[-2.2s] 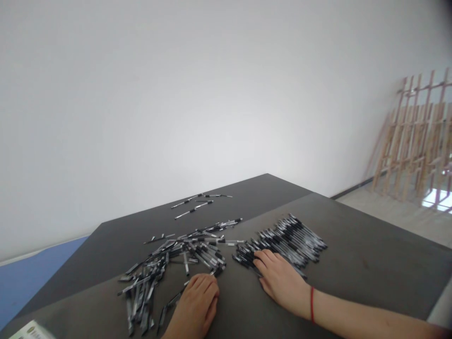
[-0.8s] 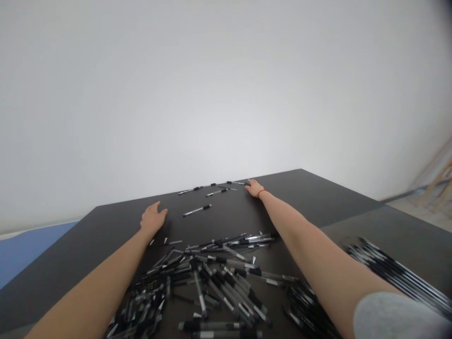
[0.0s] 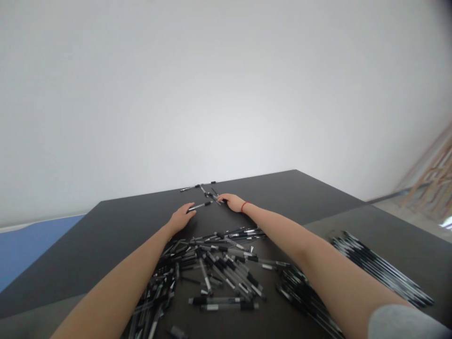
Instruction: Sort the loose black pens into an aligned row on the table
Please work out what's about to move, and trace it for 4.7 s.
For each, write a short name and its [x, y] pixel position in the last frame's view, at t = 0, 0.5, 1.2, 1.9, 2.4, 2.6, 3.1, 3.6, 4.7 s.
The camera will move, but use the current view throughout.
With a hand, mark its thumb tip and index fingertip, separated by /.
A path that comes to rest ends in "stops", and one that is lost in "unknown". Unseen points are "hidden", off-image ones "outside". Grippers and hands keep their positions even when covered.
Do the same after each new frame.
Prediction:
clear pen barrel with black grip: [211, 197] [207, 218] hidden hidden hidden hidden hidden hidden hidden
clear pen barrel with black grip: [189, 188] [189, 188] [189, 188] [199, 185] [190, 193] [189, 199] hidden hidden hidden
right hand: [226, 201]/[218, 203] [224, 219]/[218, 227] [214, 201]/[213, 201] [212, 190]/[212, 181] [210, 189]/[208, 188] [209, 194]/[204, 194] [215, 223]/[210, 228] [222, 224]/[214, 229] [226, 247]/[214, 252]

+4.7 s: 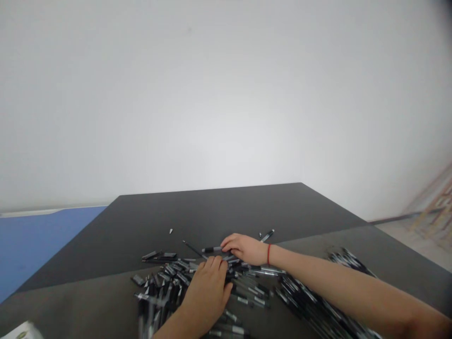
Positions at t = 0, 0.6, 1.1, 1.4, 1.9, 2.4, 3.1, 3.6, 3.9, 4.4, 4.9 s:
clear pen barrel with black grip: [267, 235] [267, 235] [265, 240] [253, 238] [242, 251] [233, 238] [217, 245] [217, 245] [219, 245] [223, 259] [231, 281]
thin black pen refill: hidden hidden outside outside outside outside outside outside [245, 271] [259, 300] outside
left hand: [228, 282]/[231, 272] [189, 295]/[196, 281] [219, 320]/[222, 290] [219, 321]/[222, 291] [215, 320]/[218, 293] [215, 321]/[219, 296] [166, 273]/[176, 263] [186, 223]/[183, 219] [212, 224]/[208, 220] unknown
right hand: [232, 250]/[221, 254] [234, 273]/[220, 275] [269, 237]/[260, 231] [263, 241]/[261, 237] [272, 244]/[267, 242] [244, 241]/[243, 235] [237, 261]/[229, 259] [235, 265]/[229, 264] [233, 263]/[229, 264] [233, 265]/[229, 263] [235, 271]/[228, 270]

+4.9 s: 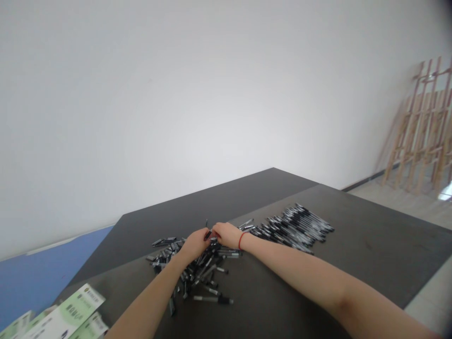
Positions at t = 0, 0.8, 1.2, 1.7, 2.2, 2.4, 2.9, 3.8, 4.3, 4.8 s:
thin black pen refill: [208, 225] [216, 222] [216, 222] [216, 222] [216, 222] [216, 222] [216, 222] [216, 222] [191, 210] [191, 212]
clear pen barrel with black grip: [213, 299] [213, 299] [213, 299] [213, 299] [213, 299] outside [219, 288] [220, 298] [234, 302] [249, 307]
left hand: [213, 240]/[211, 234] [208, 251]/[213, 248] [201, 245]/[204, 241] [211, 291]/[219, 286] [199, 320]/[203, 318] outside [213, 290]/[219, 290] [222, 302]/[226, 302] unknown
right hand: [218, 237]/[214, 238] [222, 258]/[218, 256] [218, 279]/[214, 280] [225, 266]/[223, 270] [226, 256]/[226, 260] [226, 254]/[225, 259] [236, 257]/[231, 260] [229, 276]/[232, 279] [199, 216]/[198, 212] [193, 213]/[193, 209]

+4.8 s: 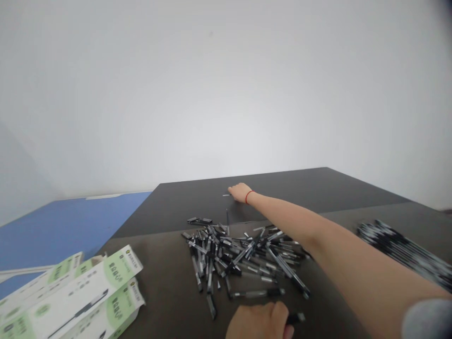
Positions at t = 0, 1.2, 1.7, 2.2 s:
thin black pen refill: [231, 194] [390, 315] [409, 307] [439, 311]
clear pen barrel with black grip: [284, 321] [297, 309] stops
left hand: [280, 329]/[281, 321] [277, 305]/[279, 314] [278, 305]/[278, 311] [277, 307]/[275, 307]
right hand: [229, 196]/[229, 192] [323, 277]/[310, 285] [327, 274]/[313, 280] [329, 273]/[313, 280]

